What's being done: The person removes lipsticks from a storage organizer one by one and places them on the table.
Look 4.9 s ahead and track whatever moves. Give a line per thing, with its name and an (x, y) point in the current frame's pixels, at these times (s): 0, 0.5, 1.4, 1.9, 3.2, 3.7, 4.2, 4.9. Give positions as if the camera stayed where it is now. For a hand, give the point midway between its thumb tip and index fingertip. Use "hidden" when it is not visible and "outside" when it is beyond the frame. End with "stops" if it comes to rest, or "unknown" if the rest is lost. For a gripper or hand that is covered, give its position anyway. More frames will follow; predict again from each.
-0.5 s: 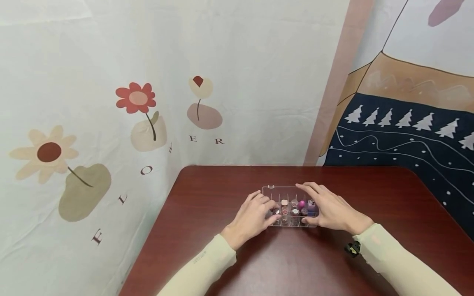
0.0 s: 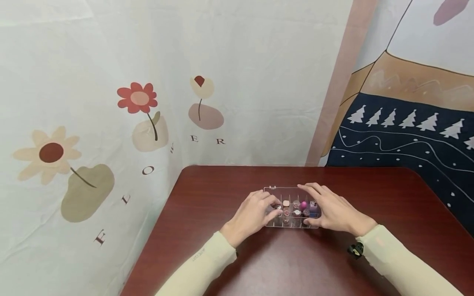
silver-capped lipstick: (278, 211) (271, 202) (243, 191) (249, 198) stops
left hand: (275, 210) (264, 195) (238, 188) (243, 194) (261, 195) (277, 201) (279, 204) (279, 205)

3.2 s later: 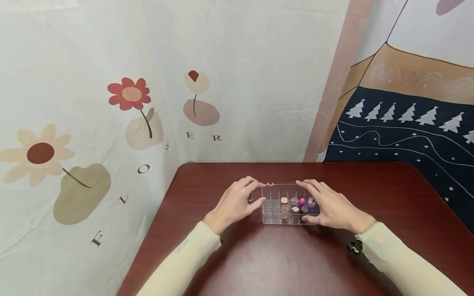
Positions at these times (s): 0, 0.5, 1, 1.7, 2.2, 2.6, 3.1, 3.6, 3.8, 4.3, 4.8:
rose-gold lipstick: (284, 202) (284, 202) (284, 201) (284, 201) (283, 201) (282, 197) (269, 191) (245, 181) (240, 180) (237, 188) (238, 194)
left hand: (258, 193) (275, 198) (277, 201) (277, 202) (277, 200) (276, 198) (262, 188) (238, 179) (232, 179) (229, 186) (232, 191)

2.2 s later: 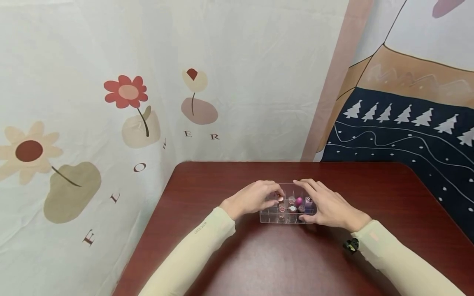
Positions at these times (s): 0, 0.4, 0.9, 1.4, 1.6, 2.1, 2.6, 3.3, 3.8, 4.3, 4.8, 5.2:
rose-gold lipstick: (281, 201) (280, 197) (267, 190) (244, 181) (238, 180) (235, 188) (236, 194) stops
left hand: (275, 200) (274, 197) (260, 188) (236, 179) (230, 178) (227, 186) (229, 191) (231, 193) (232, 190) (241, 187) (253, 191) (266, 196)

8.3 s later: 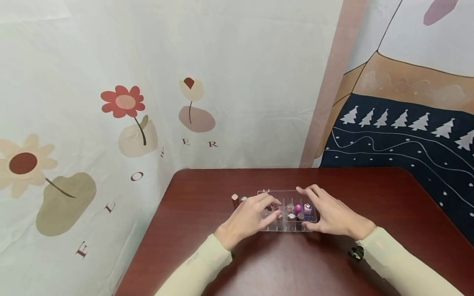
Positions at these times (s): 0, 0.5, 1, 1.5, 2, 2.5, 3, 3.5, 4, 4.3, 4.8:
clear-capped pink lipstick: (279, 212) (274, 212) (272, 209) (268, 206) (260, 200) (246, 195) (230, 188) (222, 190) (222, 194) (223, 198) (225, 203)
left hand: (273, 210) (268, 208) (266, 205) (262, 202) (252, 196) (237, 189) (223, 183) (215, 184) (215, 188) (215, 192) (217, 196)

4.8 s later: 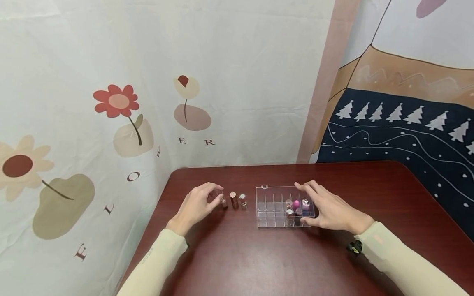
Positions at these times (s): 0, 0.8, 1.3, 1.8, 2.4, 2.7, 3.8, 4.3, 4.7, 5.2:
clear-capped lipstick with metallic base: (288, 204) (288, 204) (288, 204) (288, 204) (288, 204) (289, 203) (287, 198) (279, 198) (264, 196) (248, 194)
left hand: (215, 194) (217, 197) (219, 194) (254, 198) (281, 200) (283, 205) (279, 200) (270, 196) (255, 193) (239, 191)

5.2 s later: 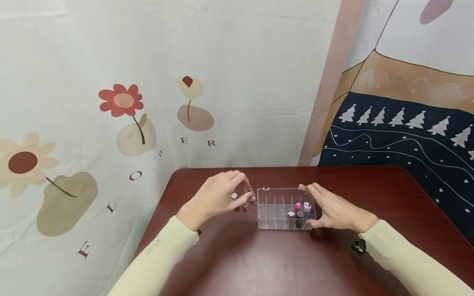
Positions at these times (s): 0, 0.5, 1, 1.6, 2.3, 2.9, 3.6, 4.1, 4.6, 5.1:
clear-capped lipstick with metallic base: (250, 195) (239, 196) (224, 197) (215, 202) stops
left hand: (241, 192) (227, 193) (217, 198) (208, 201) (206, 200) (207, 199) (207, 199) (208, 198) (210, 194) (218, 192)

